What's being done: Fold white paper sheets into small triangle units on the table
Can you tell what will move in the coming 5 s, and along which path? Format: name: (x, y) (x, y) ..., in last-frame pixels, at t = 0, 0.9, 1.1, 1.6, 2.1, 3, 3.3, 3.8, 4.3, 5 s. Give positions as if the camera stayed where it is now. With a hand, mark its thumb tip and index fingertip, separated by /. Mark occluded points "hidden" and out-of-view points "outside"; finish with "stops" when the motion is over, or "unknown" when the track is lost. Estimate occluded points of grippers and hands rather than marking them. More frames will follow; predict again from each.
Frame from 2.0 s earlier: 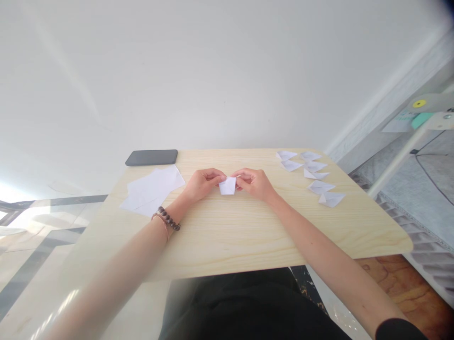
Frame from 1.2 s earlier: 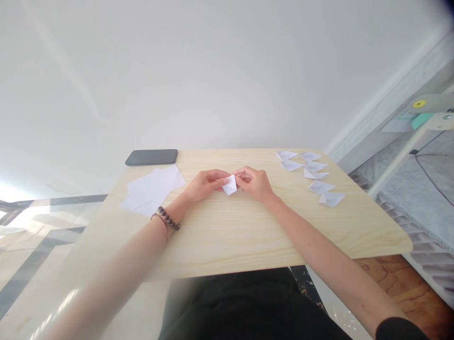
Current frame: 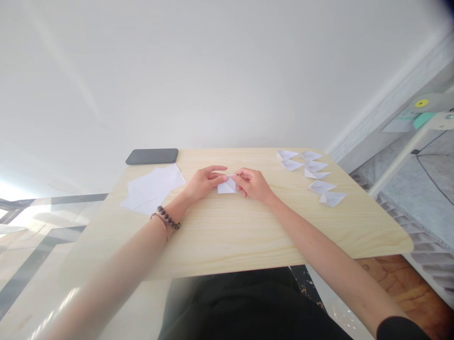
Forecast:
left hand: (227, 179)/(227, 170) (227, 178)/(229, 177) (226, 176)/(227, 177) (229, 178)/(230, 181) (228, 177)/(228, 183) (230, 185)/(227, 182) (227, 189)/(227, 171) (225, 190)/(229, 183) (225, 185)/(228, 185) (221, 183)/(227, 181)
right hand: (235, 177)/(235, 181) (234, 178)/(233, 184) (232, 180)/(234, 185) (233, 182)/(234, 187) (232, 180)/(233, 186) (234, 178)/(236, 185) (237, 178)/(242, 186) (235, 191)/(232, 185) (236, 183)/(235, 183) (235, 183)/(231, 184)

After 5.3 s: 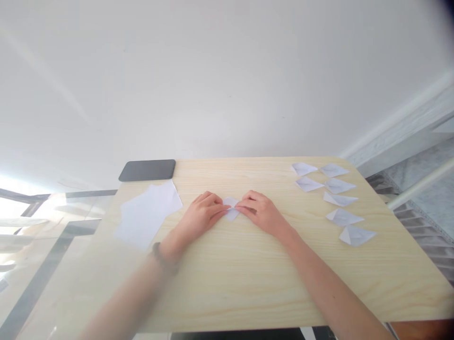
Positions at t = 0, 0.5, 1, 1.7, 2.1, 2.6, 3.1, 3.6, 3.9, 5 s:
small folded white paper: (231, 208) (228, 209) (228, 203) (230, 203) (230, 207) (226, 214) (226, 214) (228, 212) (224, 216) (229, 212)
left hand: (224, 213)/(230, 210) (223, 208)/(225, 201) (222, 203)/(224, 199) (225, 203)/(225, 200) (226, 206)/(225, 194) (227, 208)/(231, 208) (225, 205)/(230, 206) (228, 211)/(232, 210) (229, 215)/(231, 211) (224, 209)/(231, 206)
right hand: (240, 209)/(236, 210) (237, 205)/(236, 206) (241, 200)/(238, 201) (240, 203)/(238, 203) (237, 205)/(241, 204) (233, 208)/(234, 210) (235, 208)/(237, 216) (236, 208)/(240, 217) (233, 215)/(235, 220) (238, 207)/(245, 219)

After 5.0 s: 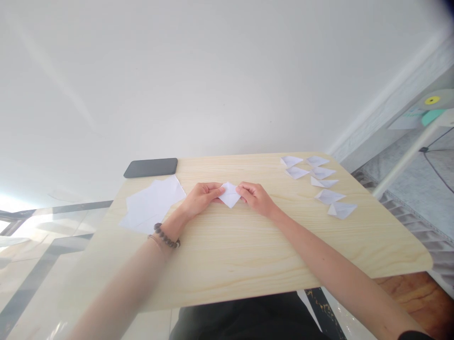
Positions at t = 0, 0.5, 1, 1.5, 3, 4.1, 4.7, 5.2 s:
small folded white paper: (230, 195) (225, 190) (226, 191) (228, 185) (231, 190) stops
right hand: (238, 189)/(245, 201) (234, 197)/(239, 206) (235, 193)/(237, 200) (236, 189)/(238, 196) (239, 190)/(238, 193) (239, 188)/(239, 187) (237, 193)/(233, 190) (235, 194)/(232, 194)

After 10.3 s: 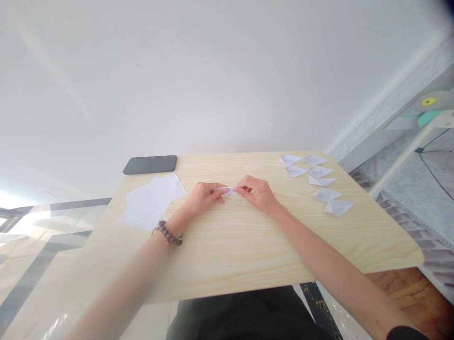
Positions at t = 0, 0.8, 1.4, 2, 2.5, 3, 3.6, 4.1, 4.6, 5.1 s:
left hand: (228, 190)/(230, 193) (224, 183)/(223, 186) (226, 190)/(229, 187) (226, 193)/(226, 184) (225, 193)/(219, 200) (225, 191)/(227, 194) (225, 184)/(229, 188) (228, 187)/(229, 189) (230, 189)/(229, 192) (228, 185)/(228, 188)
right hand: (237, 190)/(238, 194) (237, 190)/(239, 193) (229, 197)/(232, 193) (234, 193)/(232, 192) (231, 193)/(230, 190) (237, 190)/(231, 190) (237, 190)/(230, 188) (230, 194)/(233, 196) (230, 198)/(235, 203) (229, 199)/(235, 204)

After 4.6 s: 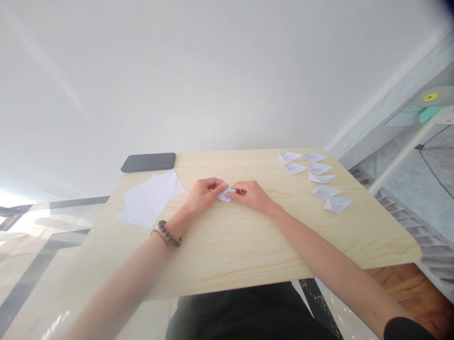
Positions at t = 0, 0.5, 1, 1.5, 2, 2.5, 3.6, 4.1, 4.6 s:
small folded white paper: (226, 195) (227, 190) (226, 191) (229, 183) (230, 187) (227, 185) (229, 192) (228, 189) (227, 176)
left hand: (228, 186)/(227, 190) (226, 183)/(226, 185) (229, 188)/(229, 190) (227, 186)/(227, 183) (228, 189)/(227, 190) (226, 185)/(226, 186) (229, 189)/(231, 189) (227, 188)/(226, 187) (216, 174)/(215, 176)
right hand: (228, 196)/(233, 200) (227, 196)/(234, 201) (226, 199)/(229, 205) (229, 192)/(230, 199) (230, 193)/(233, 200) (231, 190)/(232, 197) (234, 186)/(231, 189) (231, 187)/(229, 188) (244, 174)/(240, 174)

